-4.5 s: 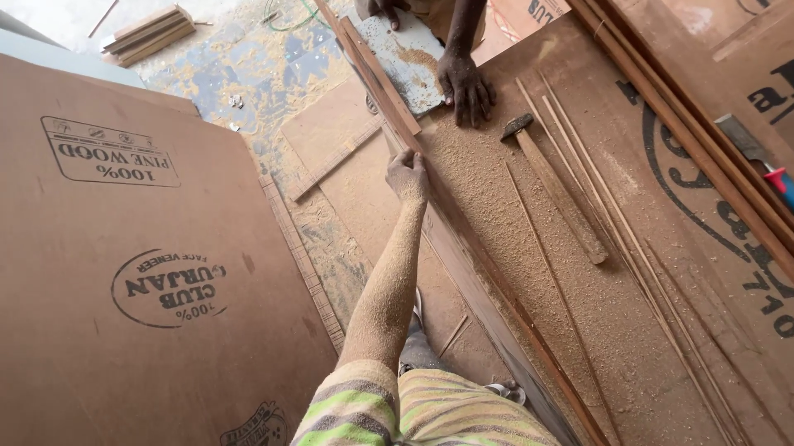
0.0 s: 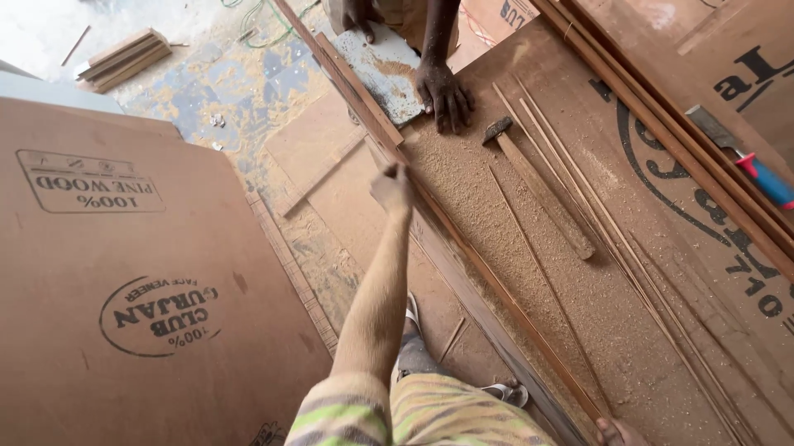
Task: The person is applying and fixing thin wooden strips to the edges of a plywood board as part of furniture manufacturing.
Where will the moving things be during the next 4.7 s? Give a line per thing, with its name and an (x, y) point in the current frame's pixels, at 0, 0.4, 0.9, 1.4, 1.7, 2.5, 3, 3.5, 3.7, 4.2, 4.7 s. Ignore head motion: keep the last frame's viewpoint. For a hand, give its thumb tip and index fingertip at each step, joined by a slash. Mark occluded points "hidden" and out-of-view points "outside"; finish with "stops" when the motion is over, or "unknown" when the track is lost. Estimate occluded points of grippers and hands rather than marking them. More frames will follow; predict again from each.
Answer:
long reddish-brown wooden strip: (434, 208) (429, 213) (433, 222) (435, 205) (435, 196) (426, 184) (424, 182) (420, 185) (419, 185) (418, 176) (405, 173)
left hand: (402, 166)/(401, 163) (408, 185)/(407, 182) (401, 185)/(399, 182) (395, 153)/(391, 150) (412, 165)/(411, 166) (403, 161)/(400, 156) (425, 184)/(420, 180) (429, 201)/(427, 199) (422, 193)/(419, 188) (416, 177)/(413, 174) (427, 204)/(425, 200)
right hand: (599, 411)/(595, 428) (582, 402)/(587, 430) (599, 420)/(600, 444) (610, 423)/(610, 438) (601, 407)/(609, 434) (574, 376)/(583, 403) (563, 363)/(571, 392) (549, 350)/(559, 380) (543, 341)/(555, 372) (531, 325)/(543, 353) (528, 315)/(537, 343)

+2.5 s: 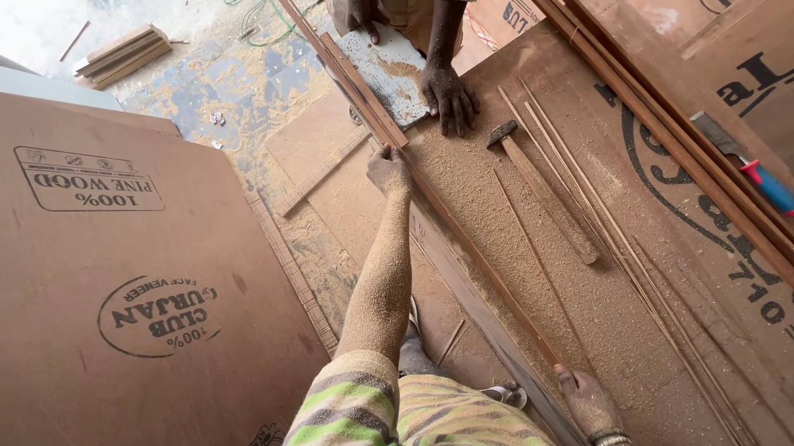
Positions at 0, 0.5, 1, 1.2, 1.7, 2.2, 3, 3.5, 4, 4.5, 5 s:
long reddish-brown wooden strip: (416, 173) (413, 171) (410, 174) (408, 173) (407, 165) (394, 162) (394, 149) (392, 149) (385, 150) (388, 144) (387, 155)
left hand: (393, 151)/(390, 146) (414, 173)/(409, 169) (418, 189)/(416, 188) (412, 181)/(408, 177) (406, 166)/(403, 163) (416, 192)/(414, 189) (419, 182)/(414, 178) (426, 196)/(425, 193) (420, 195)/(420, 197) (421, 187)/(421, 191) (439, 212)/(435, 216)
right hand: (560, 365)/(569, 393) (549, 353)/(557, 382) (536, 339)/(545, 370) (529, 330)/(541, 361) (518, 314)/(529, 342) (515, 305)/(524, 333) (500, 281)/(508, 308) (492, 268)/(501, 297) (485, 266)/(496, 294) (484, 257)/(490, 280) (494, 277)/(501, 299)

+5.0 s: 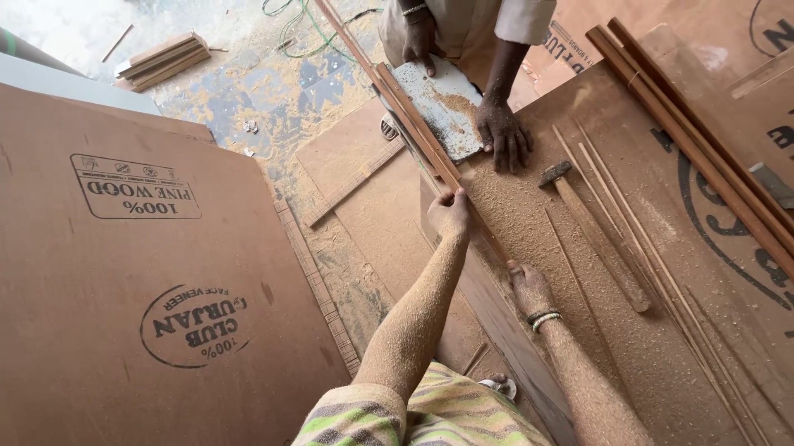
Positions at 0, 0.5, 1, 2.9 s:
long reddish-brown wooden strip: (417, 129) (451, 201) (457, 292) outside
thin pale wooden offcut strip: hidden hidden (522, 257) outside
left hand: (462, 190)/(457, 194) (507, 273)/(500, 277) (490, 334)/(504, 338) outside
right hand: (509, 259)/(513, 284) (584, 369)/(582, 394) outside outside

